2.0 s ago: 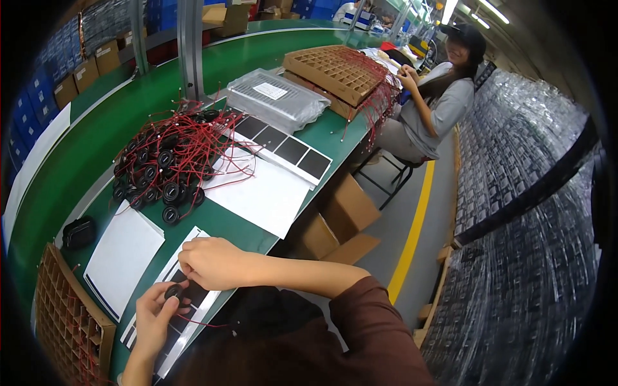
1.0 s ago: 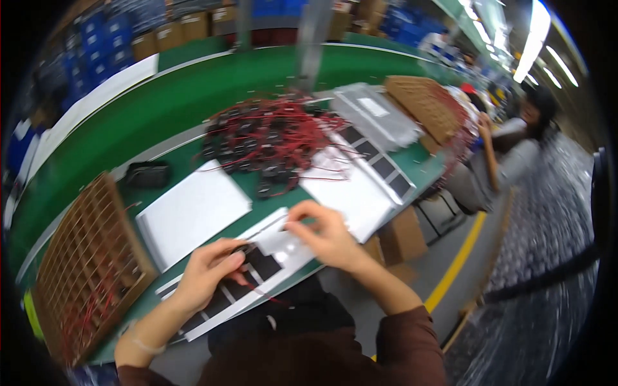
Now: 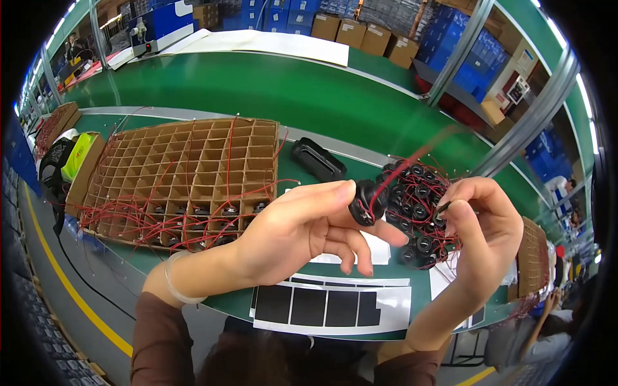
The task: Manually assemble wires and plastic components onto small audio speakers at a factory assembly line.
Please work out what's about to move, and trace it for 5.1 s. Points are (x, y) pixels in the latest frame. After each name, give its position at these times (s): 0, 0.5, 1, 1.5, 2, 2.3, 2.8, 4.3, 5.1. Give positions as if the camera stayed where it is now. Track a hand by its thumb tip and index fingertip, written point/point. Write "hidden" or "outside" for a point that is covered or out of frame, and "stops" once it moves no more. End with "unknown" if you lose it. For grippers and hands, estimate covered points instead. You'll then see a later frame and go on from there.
round black speaker with red wire: (368, 202) (380, 228) (382, 232) (381, 235) (381, 237) (382, 240) (382, 231) (131, 82) hidden
small black foam pad: (443, 207) (423, 226) (402, 246) (401, 252) (399, 253) hidden hidden hidden hidden
left hand: (346, 179)/(386, 206) (365, 207)/(381, 240) (372, 210)/(378, 240) (373, 217)/(379, 240) (373, 218)/(380, 241) (375, 219)/(381, 242) (374, 209)/(379, 236) (127, 80)/(134, 80) (68, 134)/(66, 119)
right hand: (447, 207)/(452, 198) (411, 236)/(417, 226) (417, 244)/(422, 235) (417, 247)/(422, 237) (413, 253)/(418, 240) (411, 256)/(418, 242) (406, 241)/(414, 229) (390, 200)/(382, 178) (359, 205)/(351, 190)

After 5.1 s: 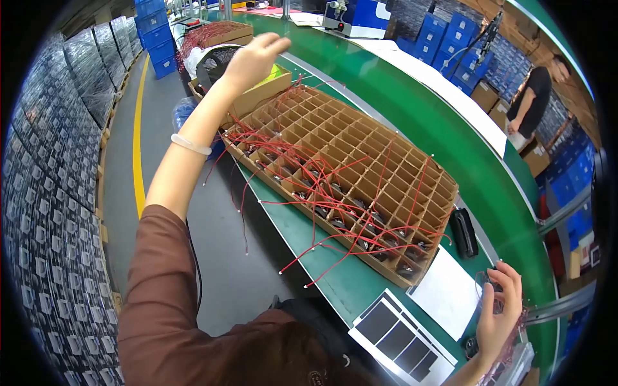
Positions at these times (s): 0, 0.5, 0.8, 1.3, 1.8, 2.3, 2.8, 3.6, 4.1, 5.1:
round black speaker with red wire: hidden hidden hidden hidden hidden hidden hidden (529, 335) (495, 359) (409, 345)
left hand: (274, 50)/(283, 36) (279, 109)/(298, 103) (280, 119)/(298, 119) (276, 116)/(293, 113) (302, 102)/(304, 101) outside outside (418, 344)/(423, 333) (429, 361)/(458, 347) (400, 352)/(420, 341)
right hand: (492, 287)/(494, 275) (476, 288)/(477, 278) (474, 288)/(474, 278) (471, 293)/(473, 281) (501, 298)/(506, 286) (555, 307)/(557, 301) (498, 356)/(503, 349) (533, 346)/(533, 345) (502, 366)/(502, 368) (441, 379)/(448, 367)

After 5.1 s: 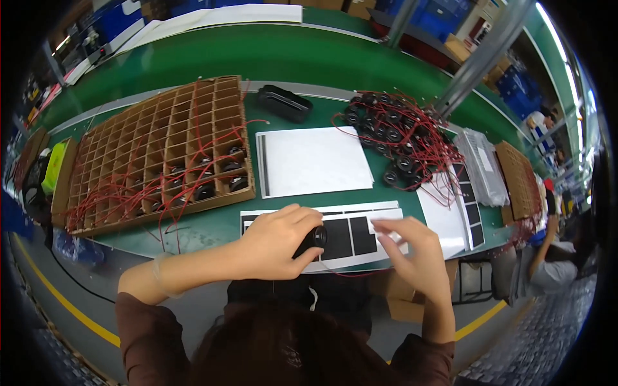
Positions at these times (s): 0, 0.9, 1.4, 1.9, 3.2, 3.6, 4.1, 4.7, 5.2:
round black speaker with red wire: (315, 238) hidden hidden hidden hidden (313, 208) (352, 229) (348, 211) (343, 168)
long black foam strip: (265, 166) (265, 166) (265, 166) (266, 168) (274, 137) (365, 163) (371, 206) (377, 179) (394, 196)
left hand: (315, 250)/(322, 225) (307, 230)/(298, 211) (307, 231)/(301, 208) (307, 234)/(301, 210) (306, 230)/(299, 208) (307, 222)/(312, 192) (339, 253)/(357, 220) (336, 233)/(354, 201) (334, 169)/(345, 155)
right hand: (388, 236)/(381, 221) (273, 138)/(278, 137) (273, 141)/(277, 137) (274, 138)/(280, 134) (348, 107)/(346, 106) (407, 167)/(416, 144) (387, 192)/(394, 172) (381, 182)/(379, 182) (381, 201)/(390, 187)

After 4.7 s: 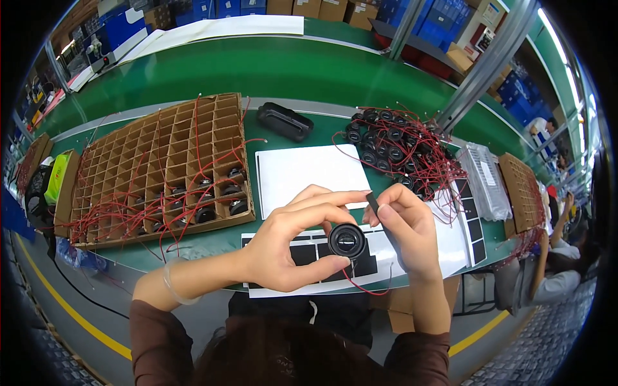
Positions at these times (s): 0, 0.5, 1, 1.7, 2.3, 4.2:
round black speaker with red wire: (347, 241) (342, 198) (354, 202) (326, 153) (339, 158) (339, 153)
long black foam strip: (377, 209) (394, 227) (388, 211) (377, 179) (383, 162) hidden
left hand: (334, 263)/(353, 231) (333, 202)/(345, 183) (351, 222)/(357, 191) (313, 157)/(326, 137) (317, 173)/(326, 143) (321, 174)/(330, 136)
right hand: (381, 210)/(379, 209) (380, 229)/(390, 215) (369, 218)/(377, 213) (375, 183)/(380, 169) (363, 176)/(376, 159) unknown

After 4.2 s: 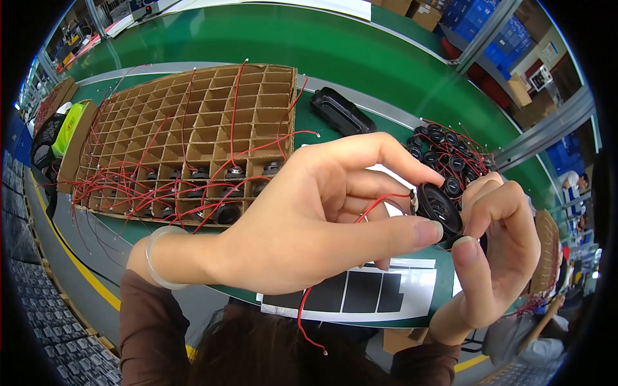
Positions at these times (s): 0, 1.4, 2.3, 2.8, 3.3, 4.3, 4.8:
round black speaker with red wire: (438, 211) (438, 210) (435, 203) (433, 200) (430, 204) (409, 152) (428, 203)
long black foam strip: hidden (459, 237) (476, 241) (470, 229) (474, 238) (438, 219) (462, 227)

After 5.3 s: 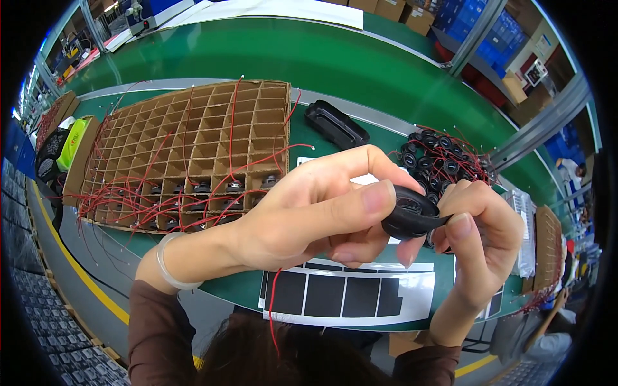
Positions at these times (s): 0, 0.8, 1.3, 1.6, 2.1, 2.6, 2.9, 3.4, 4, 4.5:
round black speaker with red wire: (409, 212) (411, 192) (391, 161) (406, 191) (402, 183) (413, 212) (401, 178) (408, 192) (391, 161) (405, 190)
long black foam strip: (435, 222) (452, 206) (417, 212) (436, 218) (433, 223) (473, 247) (464, 185) (434, 199) (419, 217) (435, 219)
left hand: (405, 176)/(411, 194) (389, 169)/(414, 176) (394, 180)/(404, 139) (411, 208)/(419, 170) (405, 208)/(411, 146) (403, 246)/(413, 172) (411, 187)/(413, 159) (391, 158)/(412, 178) (392, 162)/(393, 144) (405, 185)/(410, 170)
right hand: (436, 223)/(440, 227) (420, 206)/(432, 206) (406, 227)/(416, 225) (435, 222)/(441, 225) (431, 231)/(436, 231) (444, 240)/(443, 238) (479, 204)/(486, 177) (419, 213)/(436, 206) (427, 239)/(448, 225) (448, 227)/(463, 212)

